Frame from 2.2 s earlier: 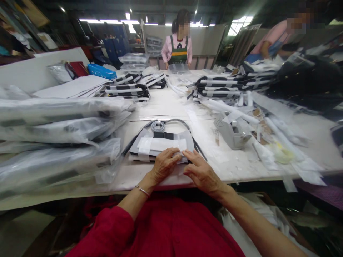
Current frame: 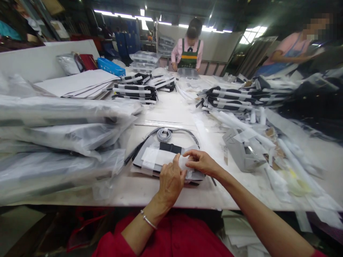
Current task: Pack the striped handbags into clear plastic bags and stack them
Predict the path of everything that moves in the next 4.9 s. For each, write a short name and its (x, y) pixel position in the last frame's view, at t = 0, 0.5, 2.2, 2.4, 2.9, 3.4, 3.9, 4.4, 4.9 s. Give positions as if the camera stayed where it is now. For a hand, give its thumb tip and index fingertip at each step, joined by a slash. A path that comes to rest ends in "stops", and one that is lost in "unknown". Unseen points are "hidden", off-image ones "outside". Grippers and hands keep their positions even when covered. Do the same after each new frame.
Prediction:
black and grey handbag with coiled strap: (166, 158) (168, 158) (167, 159) (167, 159) (165, 159) (165, 158) (166, 162) (173, 165) (181, 164)
translucent white wrapping strip: (184, 162) (186, 164) (184, 160) (186, 158) (189, 166) (189, 162) (184, 173) (192, 164) (201, 154)
left hand: (182, 169)/(180, 155) (188, 177)/(190, 171) (187, 180)/(191, 171) (185, 180)/(191, 170) (183, 179)/(190, 169) (183, 179)/(190, 169) (155, 153)/(153, 144) (150, 163)/(150, 150) (139, 161)/(149, 158)
right hand: (186, 164)/(183, 158) (186, 163)/(183, 156) (263, 176)/(274, 183) (238, 174)/(242, 180) (185, 169)/(184, 162) (182, 158)/(179, 139) (174, 164)/(175, 151) (181, 177)/(178, 153) (178, 182)/(172, 164)

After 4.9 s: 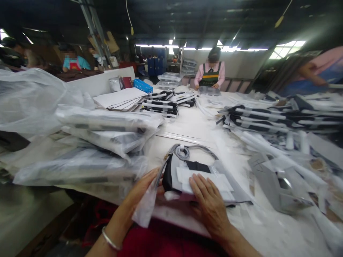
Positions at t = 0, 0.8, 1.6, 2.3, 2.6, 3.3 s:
black and grey handbag with coiled strap: (199, 180) (216, 166) (191, 190) (191, 183) (191, 183) (191, 187)
translucent white wrapping strip: (221, 175) (252, 152) (209, 192) stops
right hand: (194, 200)/(190, 178) (249, 175)/(244, 168) (201, 158)/(199, 145) (205, 153)/(202, 151) (205, 153)/(202, 151) (207, 139)/(207, 140)

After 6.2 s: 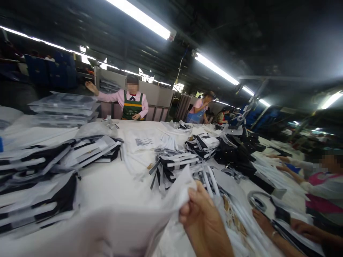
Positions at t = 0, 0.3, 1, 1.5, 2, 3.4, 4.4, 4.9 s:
clear plastic bag: hidden hidden hidden (108, 252) (111, 247) outside outside outside
stack of printed clear plastic bags: (118, 225) (116, 230) (115, 236) (116, 222) stops
right hand: (189, 189)/(191, 191) (133, 190)/(136, 184) outside/(122, 247) outside outside outside (161, 234)/(164, 237) outside

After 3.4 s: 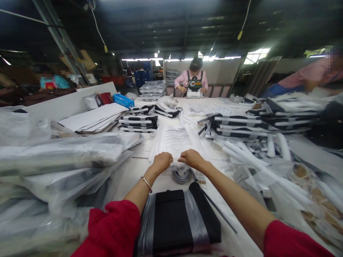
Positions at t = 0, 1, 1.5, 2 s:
clear plastic bag: (176, 144) (172, 144) (171, 149) (159, 148)
left hand: (173, 159)/(172, 162) (145, 161)/(143, 162) (151, 165)/(152, 176) (141, 168)/(147, 178)
right hand: (180, 160)/(183, 160) (201, 150)/(203, 152) (192, 162)/(200, 163) (176, 150)/(179, 149)

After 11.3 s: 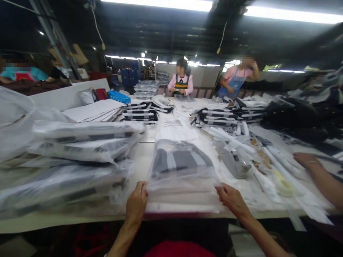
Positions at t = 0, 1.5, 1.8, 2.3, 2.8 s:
black and grey handbag with coiled strap: (180, 160) (180, 160) (179, 167) (180, 165) (175, 166)
clear plastic bag: (181, 175) (180, 169) (178, 168) (178, 172) (174, 175)
left hand: (141, 188)/(144, 186) (171, 171)/(175, 172) (171, 178)/(175, 174) (139, 195)/(143, 178) (137, 196)/(139, 181)
right hand: (214, 186)/(217, 195) (179, 191)/(168, 181) (174, 164)/(177, 153) (161, 173)/(158, 165) (195, 186)/(187, 175)

